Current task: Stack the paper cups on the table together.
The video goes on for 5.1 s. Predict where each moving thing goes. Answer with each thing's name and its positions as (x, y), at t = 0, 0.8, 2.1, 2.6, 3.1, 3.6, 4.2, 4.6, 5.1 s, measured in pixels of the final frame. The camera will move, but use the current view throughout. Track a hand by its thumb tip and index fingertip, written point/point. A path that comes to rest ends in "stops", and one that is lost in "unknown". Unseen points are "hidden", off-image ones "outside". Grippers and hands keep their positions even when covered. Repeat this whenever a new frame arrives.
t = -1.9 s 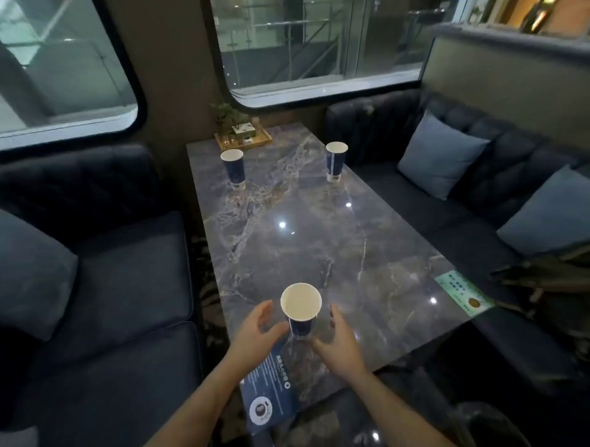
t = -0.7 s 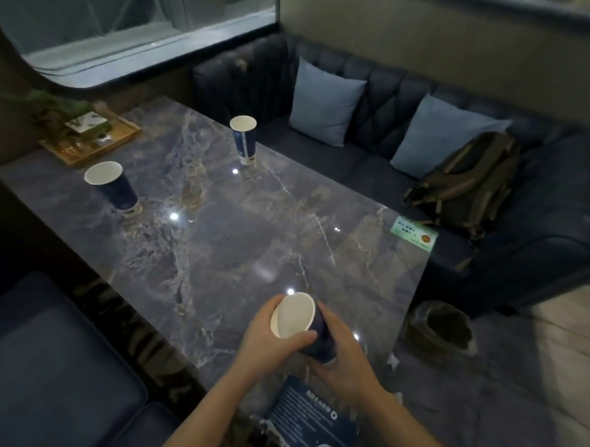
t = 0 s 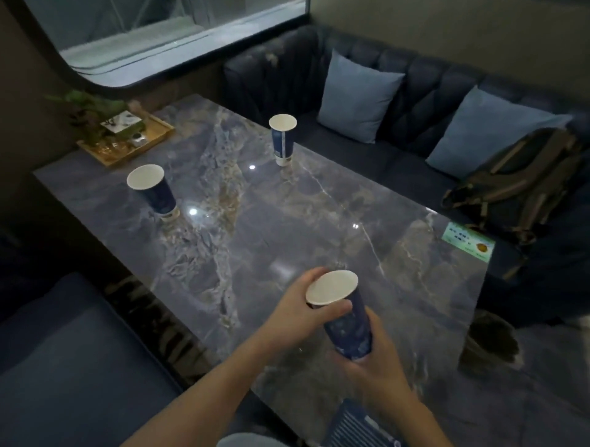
blue paper cup: (343, 315) (233, 234) (247, 243) (254, 248) (252, 236) (235, 239) (227, 236) (231, 235) (255, 217)
blue paper cup: (154, 192) (154, 192) (167, 187) (181, 202) (215, 220) (222, 229) (230, 214) (234, 218) (265, 204)
left hand: (347, 305)/(334, 274) (229, 220)/(229, 207) (175, 175)/(159, 161) (152, 178)/(157, 182) (189, 187)/(193, 186) (212, 202)/(219, 195) (220, 196)/(233, 197) (228, 189)/(244, 197) (260, 173)/(272, 181)
right hand: (328, 352)/(349, 307) (217, 264)/(240, 235) (230, 264)/(253, 241) (240, 273)/(256, 246) (241, 260)/(255, 228) (224, 261)/(243, 231) (215, 247)/(229, 239) (218, 237)/(233, 234) (245, 207)/(259, 206)

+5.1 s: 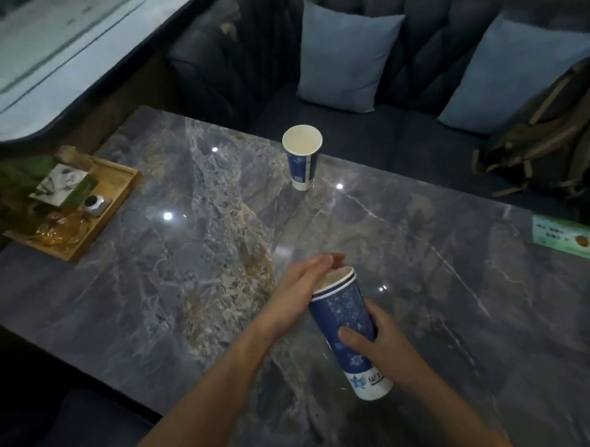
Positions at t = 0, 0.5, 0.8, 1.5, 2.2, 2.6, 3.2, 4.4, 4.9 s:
blue paper cup: (348, 335) (367, 287) (380, 286) (402, 318) (406, 389) (400, 395) (360, 409) (368, 436) outside
blue paper cup: (334, 286) (360, 245) (373, 245) (395, 268) (389, 337) (372, 367) (329, 384) (350, 373) (505, 441)
blue paper cup: (301, 157) (301, 157) (307, 161) (290, 165) (296, 297) (313, 336) (320, 369) (341, 367) (491, 428)
left hand: (329, 258)/(343, 259) (305, 150)/(299, 139) (328, 152)/(326, 129) (289, 161)/(266, 143) (245, 289)/(263, 286) (263, 318)/(276, 305) (338, 374)/(328, 333) (353, 392)/(352, 353) outside/(505, 423)
right hand: (337, 332)/(337, 303) (361, 285)/(363, 270) (371, 282)/(375, 271) (390, 316)/(397, 297) (392, 400)/(403, 356) (387, 433)/(395, 361) outside/(350, 374) outside/(352, 390) outside

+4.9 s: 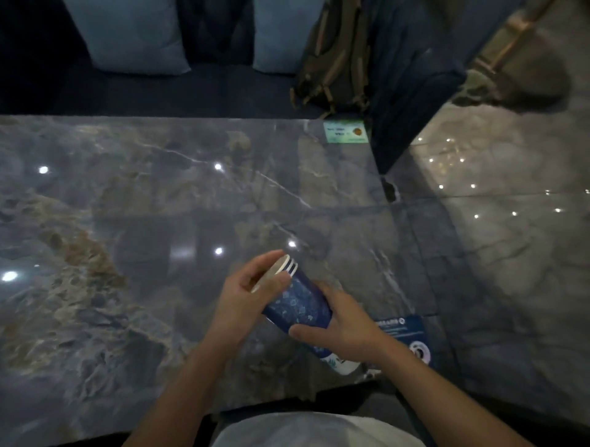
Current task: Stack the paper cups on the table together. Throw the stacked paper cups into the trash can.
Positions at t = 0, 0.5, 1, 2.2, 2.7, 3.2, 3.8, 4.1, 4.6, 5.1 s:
blue paper cup: (307, 313) (375, 300) (406, 296) (460, 197) (446, 175) (424, 155) (406, 168) (392, 187) (375, 201) (370, 203)
blue paper cup: (288, 268) (360, 260) (377, 265) (432, 195) (417, 175) (395, 158) (384, 172) (373, 193) (361, 204) (369, 202)
blue paper cup: (281, 266) (351, 256) (374, 263) (431, 195) (416, 175) (393, 157) (383, 171) (372, 192) (359, 204) (369, 202)
left hand: (288, 279)/(286, 257) (434, 257)/(403, 246) (461, 269)/(436, 252) (522, 183)/(513, 174) (492, 156)/(483, 148) (447, 129)/(442, 125) (426, 139)/(421, 136) (405, 165)/(403, 161) (385, 182)/(378, 178) (384, 186)/(378, 182)
right hand: (289, 329)/(295, 292) (422, 308)/(412, 275) (480, 311)/(460, 275) (567, 178)/(538, 169) (535, 147)/(516, 142) (487, 122)/(488, 123) (451, 134)/(450, 134) (429, 159)/(423, 158) (401, 183)/(395, 183) (388, 192)/(386, 192)

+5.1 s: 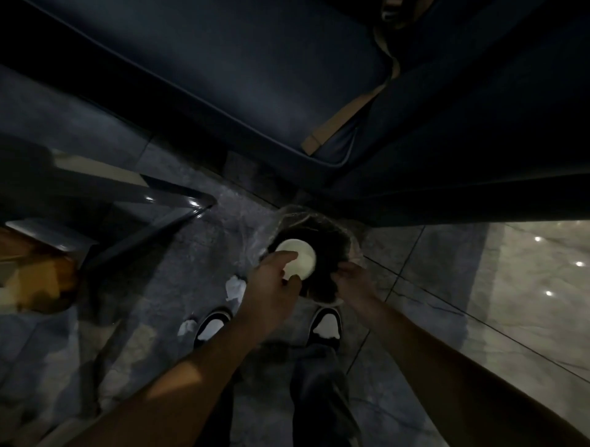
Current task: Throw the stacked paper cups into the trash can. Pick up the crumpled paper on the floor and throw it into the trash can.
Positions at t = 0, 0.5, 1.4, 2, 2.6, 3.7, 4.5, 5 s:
blue paper cup: (297, 263) (313, 259) (313, 259) (313, 259) (313, 259) hidden hidden hidden
blue paper cup: (296, 260) (321, 260) (321, 260) (321, 260) (321, 260) hidden hidden hidden
blue paper cup: (295, 258) (325, 261) stops
large crumpled white paper: (236, 288) (236, 288) (236, 288) (236, 288) (236, 288) (237, 289) (250, 295) (253, 311)
left hand: (290, 277)/(293, 257) (252, 297)/(261, 289) (185, 434)/(163, 380) outside (203, 398)/(183, 377) (190, 347)/(183, 328) (199, 336)/(203, 326) (185, 353)/(187, 348)
right hand: (329, 277)/(333, 269) (334, 295)/(329, 294) (274, 399)/(269, 338) outside/(237, 422) (246, 364)/(228, 344) (242, 302)/(229, 293) (243, 301)/(238, 295) (251, 318)/(245, 317)

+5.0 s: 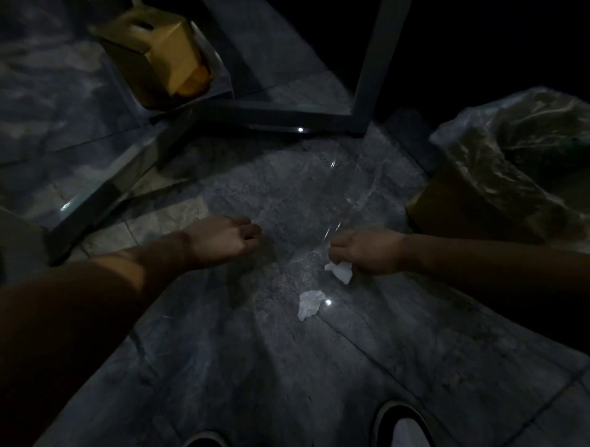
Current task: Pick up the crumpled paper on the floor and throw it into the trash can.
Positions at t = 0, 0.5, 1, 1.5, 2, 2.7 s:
large crumpled white paper: (340, 270) (316, 316) (329, 315) (331, 278) (398, 178) outside
small crumpled white paper: hidden hidden hidden hidden (328, 166) (504, 145)
small crumpled white paper: (311, 304) (311, 304) (308, 307) (319, 271) (393, 170) outside
left hand: (238, 240)/(242, 242) (245, 239)/(256, 235) (237, 240)/(254, 233) (248, 225)/(262, 220) (330, 165)/(327, 164) (497, 142)/(488, 138)
right hand: (347, 262)/(336, 259) (322, 303)/(310, 297) (320, 307)/(312, 297) (331, 276)/(314, 265) (412, 170)/(399, 160) outside

